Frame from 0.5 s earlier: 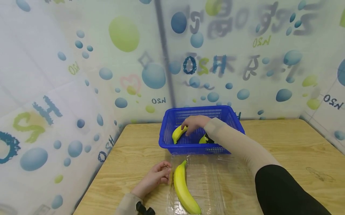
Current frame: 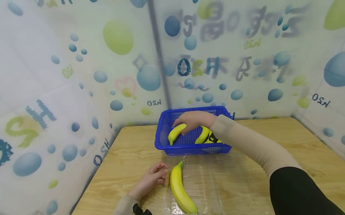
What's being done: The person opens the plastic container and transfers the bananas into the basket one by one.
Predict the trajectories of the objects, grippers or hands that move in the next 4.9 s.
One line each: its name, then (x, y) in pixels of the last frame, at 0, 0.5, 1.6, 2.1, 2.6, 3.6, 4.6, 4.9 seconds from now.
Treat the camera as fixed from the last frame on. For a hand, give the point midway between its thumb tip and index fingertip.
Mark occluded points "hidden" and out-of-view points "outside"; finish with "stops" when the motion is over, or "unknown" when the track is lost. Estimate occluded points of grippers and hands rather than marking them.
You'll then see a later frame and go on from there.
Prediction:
right hand: (175, 132) (175, 155) (176, 190) (175, 191) (177, 191) (177, 188) (175, 185) (175, 183)

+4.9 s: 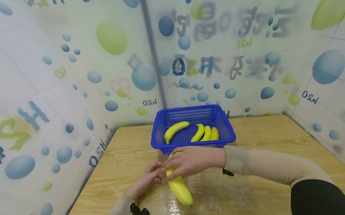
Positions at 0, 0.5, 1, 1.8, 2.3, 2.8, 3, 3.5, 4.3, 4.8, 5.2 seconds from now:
yellow banana: (175, 181) (173, 171) (173, 162) (172, 147) (173, 139) (172, 136) (171, 135) (170, 133) (170, 130) stops
right hand: (172, 181) (170, 171) (170, 162) (170, 147) (171, 140) (170, 135) (169, 134) (168, 133) (169, 128) stops

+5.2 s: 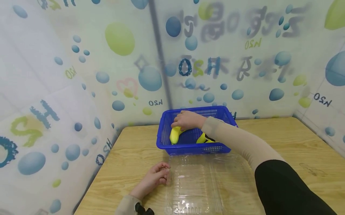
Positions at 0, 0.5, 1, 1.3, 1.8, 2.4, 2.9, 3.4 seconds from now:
yellow banana: (176, 131) (177, 134) (178, 136) (178, 137) (180, 137) (183, 135) stops
right hand: (174, 130) (175, 133) (175, 138) (176, 139) (176, 140) (180, 132) (193, 122) (211, 113)

